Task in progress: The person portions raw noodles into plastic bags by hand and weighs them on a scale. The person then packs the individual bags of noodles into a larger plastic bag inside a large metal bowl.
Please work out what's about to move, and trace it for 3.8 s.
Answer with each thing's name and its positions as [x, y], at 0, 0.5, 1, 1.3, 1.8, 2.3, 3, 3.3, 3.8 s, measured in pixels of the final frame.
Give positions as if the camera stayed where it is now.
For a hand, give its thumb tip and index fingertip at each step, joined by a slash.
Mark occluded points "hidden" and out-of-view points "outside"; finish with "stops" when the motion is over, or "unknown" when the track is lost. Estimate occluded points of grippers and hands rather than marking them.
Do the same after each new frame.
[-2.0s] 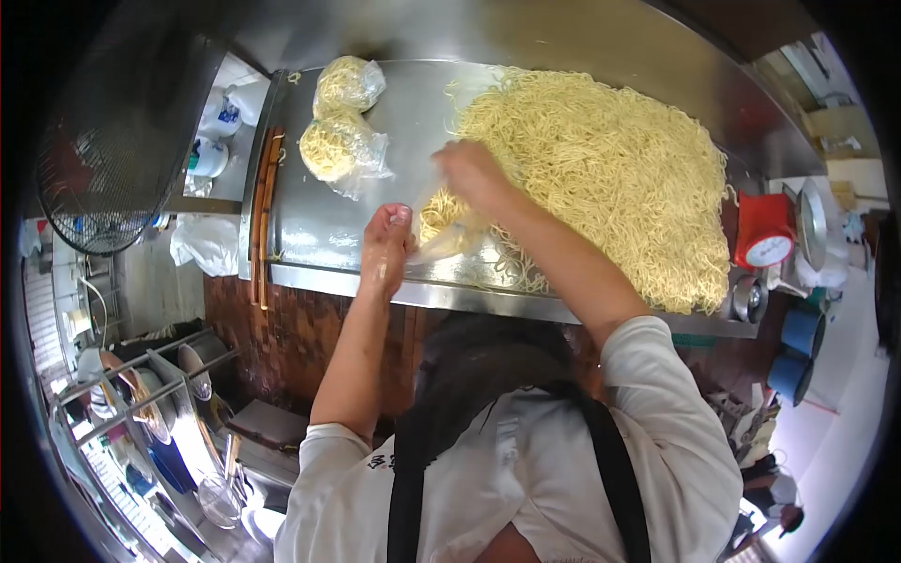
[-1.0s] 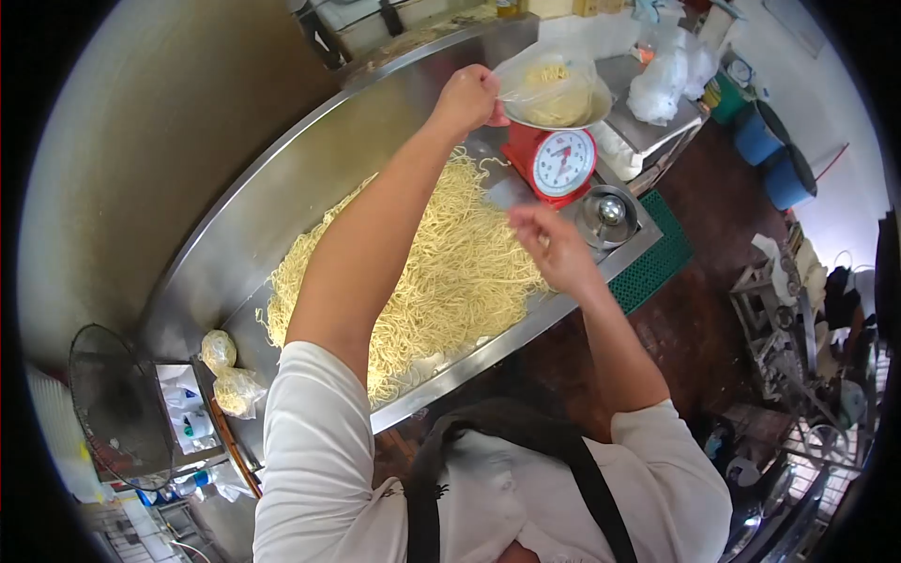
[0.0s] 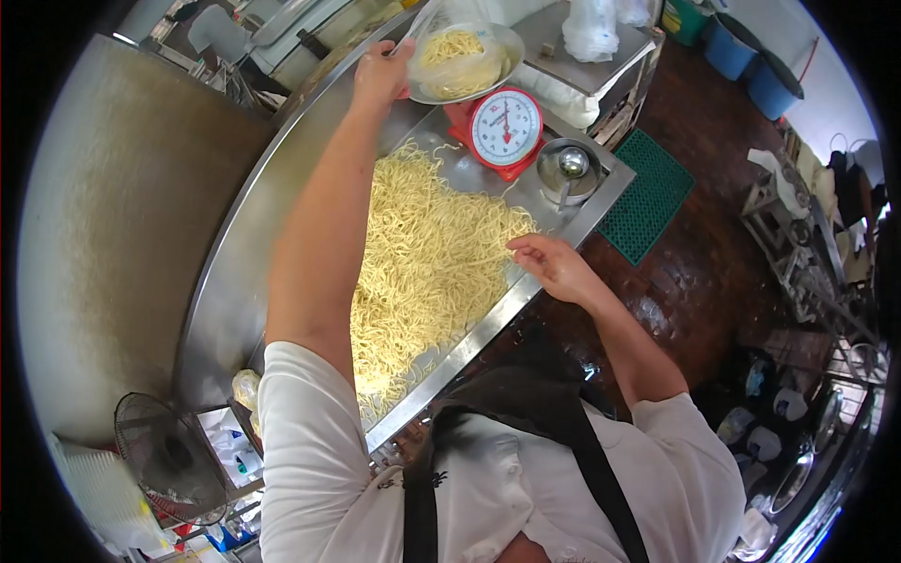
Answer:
handful of yellow noodles: hidden [314, 319] [244, 348] [232, 287] [259, 339] [252, 340] [214, 218] [459, 199] [404, 25]
left hand: [413, 42]/[392, 50] [326, 318]/[321, 316] [237, 345]/[237, 338] [295, 338]/[274, 320] [237, 338]/[245, 331] [234, 339]/[246, 332] [335, 342]/[332, 336] [296, 252]/[307, 245] [370, 33]/[385, 30]
right hand: [521, 258]/[513, 247] [488, 298]/[483, 285] [272, 355]/[255, 329] [238, 293]/[234, 289] [268, 347]/[266, 339] [260, 357]/[255, 327] [213, 228]/[217, 214] [445, 195]/[437, 186] [420, 27]/[407, 17]

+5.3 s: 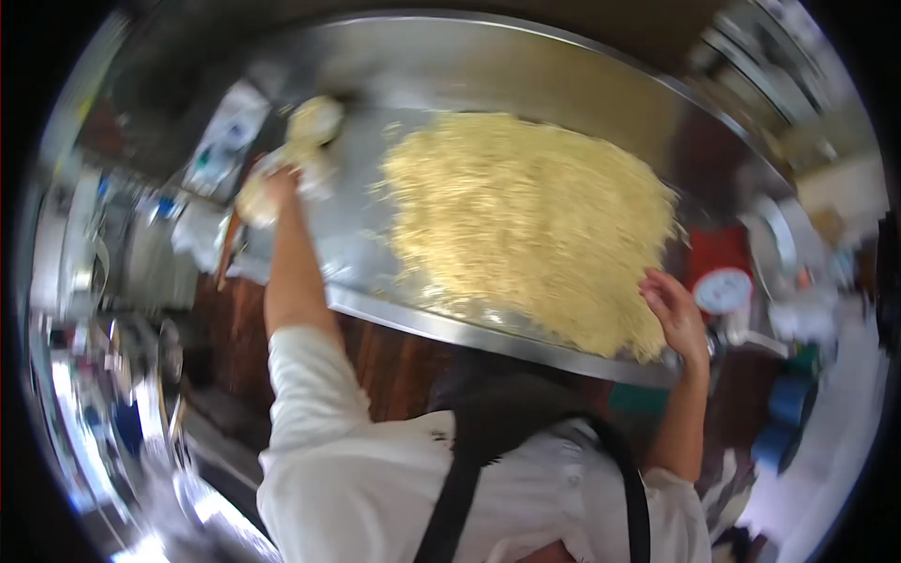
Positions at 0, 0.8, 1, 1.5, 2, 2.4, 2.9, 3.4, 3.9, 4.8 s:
clear plastic bag of noodles: hidden [841, 326] [868, 334] [696, 303] [389, 229] [348, 263] [359, 211] [393, 82] [382, 76] [385, 178]
handful of yellow noodles: hidden hidden hidden hidden hidden [416, 153] [434, 131] [405, 45] [364, 156] [385, 184]
left hand: [294, 168]/[291, 169] [666, 285]/[661, 274] [683, 294]/[679, 286] [699, 300]/[689, 262] [379, 238]/[379, 232] [304, 226]/[313, 230] [330, 164]/[333, 153] [402, 31]/[389, 29] [343, 86]/[338, 89] [413, 222]/[412, 213]
right hand: [650, 294]/[650, 272] [843, 308]/[847, 304] [861, 368]/[862, 366] [686, 317]/[692, 301] [398, 252]/[395, 230] [425, 170]/[404, 152] [445, 123]/[454, 99] [425, 29]/[431, 3] [381, 155]/[368, 119] [387, 166]/[385, 169]

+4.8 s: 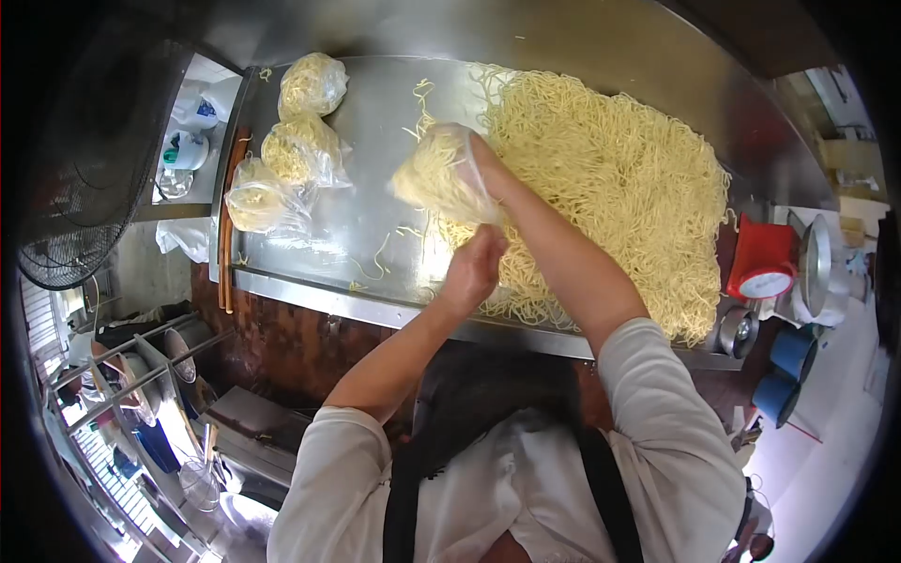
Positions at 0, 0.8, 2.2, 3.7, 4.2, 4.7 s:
clear plastic bag of noodles: [443, 175] [424, 234] [434, 221] [409, 246] [404, 231] [632, 195]
handful of yellow noodles: [438, 177] [428, 238] [434, 220] [402, 246] [398, 245] hidden
left hand: [497, 240]/[493, 228] [430, 221]/[433, 192] [396, 183]/[404, 197] [389, 283]/[373, 257] [351, 245]/[363, 241] [631, 127]/[635, 143]
right hand: [441, 154]/[433, 154] [535, 157]/[533, 142] [470, 226]/[457, 200] [646, 121]/[650, 104] [442, 188]/[428, 173] [784, 257]/[784, 219]

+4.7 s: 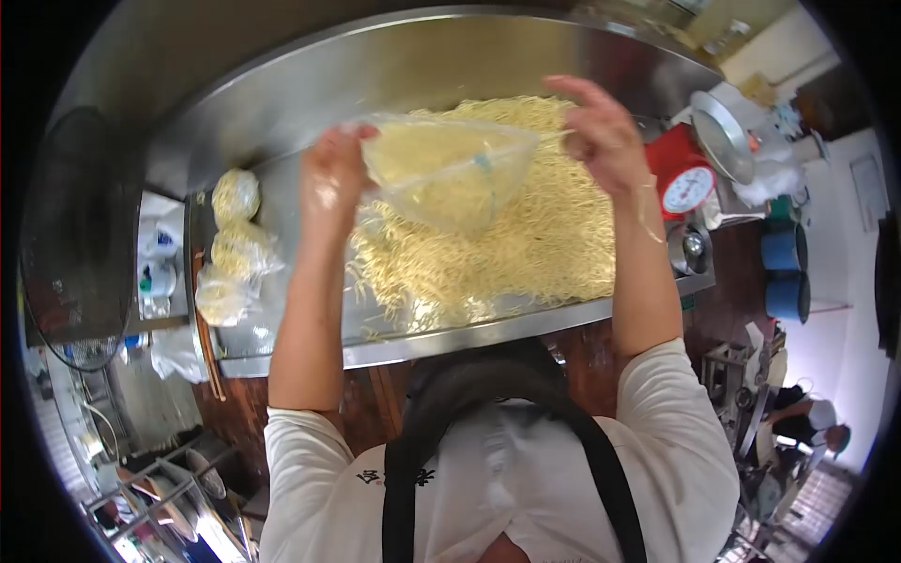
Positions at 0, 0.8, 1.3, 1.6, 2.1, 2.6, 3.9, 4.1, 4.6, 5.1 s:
clear plastic bag of noodles: [448, 172] [771, 125] [753, 144] [754, 154] [745, 147] [745, 147] [745, 147] [745, 147] [745, 147] [756, 147]
handful of yellow noodles: hidden hidden hidden hidden hidden [549, 155] [614, 11] [714, 8] [687, 164] [779, 194]
left hand: [353, 131]/[370, 137] [767, 57]/[767, 66] [765, 101]/[754, 96] [770, 123]/[752, 98] [720, 109]/[708, 89] [538, 163]/[538, 151] [528, 196]/[521, 186] [479, 224]/[474, 210] [648, 168]/[644, 154] [762, 117]/[749, 116]
right hand: [569, 125]/[554, 99] [591, 222]/[589, 220] [612, 216]/[600, 217] [589, 247]/[585, 246] [584, 244]/[580, 236] [566, 210]/[576, 184] outside unknown

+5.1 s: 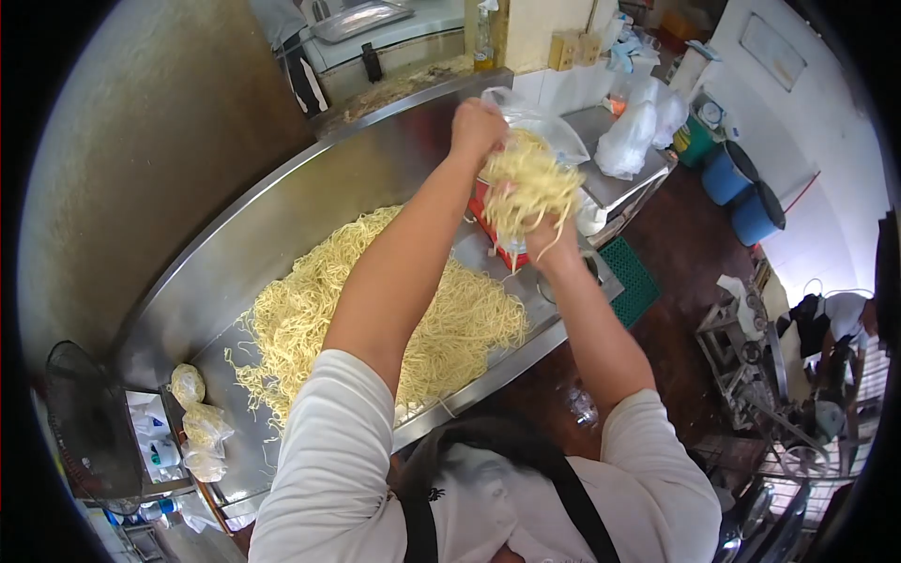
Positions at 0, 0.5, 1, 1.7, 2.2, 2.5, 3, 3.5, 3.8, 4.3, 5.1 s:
clear plastic bag of noodles: [532, 135] [506, 139] [508, 146] [282, 291] [190, 374] [199, 371] stops
clear plastic bag of noodles: hidden hidden hidden hidden hidden hidden [657, 101] [654, 103] [671, 116] [487, 282] [252, 485]
left hand: [499, 103]/[490, 114] [469, 94]/[467, 107] [485, 106]/[470, 108] [172, 288]/[187, 285] [187, 341]/[193, 336] [378, 379]/[385, 372] [488, 321]/[486, 318] [503, 300]/[499, 299] [528, 240]/[535, 246] [451, 303]/[447, 296] [229, 478]/[225, 478]
right hand: [508, 195]/[508, 182] [535, 111]/[521, 81] [534, 132]/[566, 111] [225, 267]/[221, 259] [296, 389]/[290, 374] [497, 313]/[492, 301] [640, 115]/[660, 118] [678, 88]/[675, 88] [691, 148]/[673, 130] [492, 268]/[473, 263] [259, 396]/[248, 383]

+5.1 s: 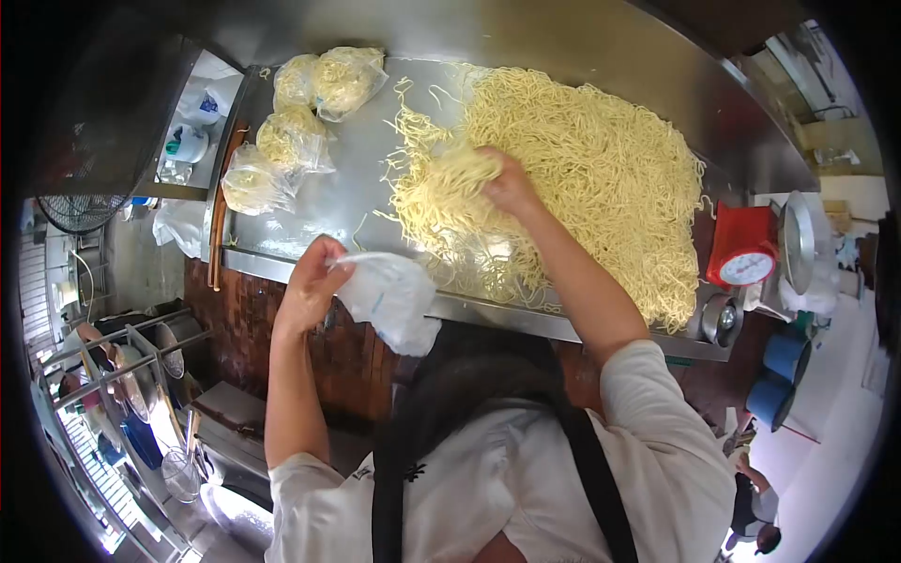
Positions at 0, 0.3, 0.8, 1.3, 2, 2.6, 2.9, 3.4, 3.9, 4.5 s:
clear plastic bag of noodles: [390, 296] [383, 175] [488, 82] [410, 121] [412, 179] [429, 192] [436, 209] [383, 218] [370, 212] [373, 229]
handful of yellow noodles: [458, 176] [655, 31] [529, 153] [423, 132] [402, 182] [403, 180] [425, 221] [381, 226] [364, 207] [375, 235]
left hand: [348, 262]/[340, 257] [364, 135]/[362, 120] [486, 75]/[485, 74] [446, 228]/[446, 227] [433, 230]/[432, 225] [446, 214]/[456, 175] [432, 207]/[436, 189] [367, 223]/[368, 196] [386, 253]/[365, 216] [346, 201]/[356, 200]
right hand: [474, 177]/[470, 150] [736, 23]/outside [536, 155]/[541, 93] [460, 106]/[449, 104] [405, 184]/[405, 165] [445, 210]/[447, 179] [470, 212]/[471, 185] [581, 141]/[589, 132] [450, 222]/[452, 183] [375, 218]/[372, 213]

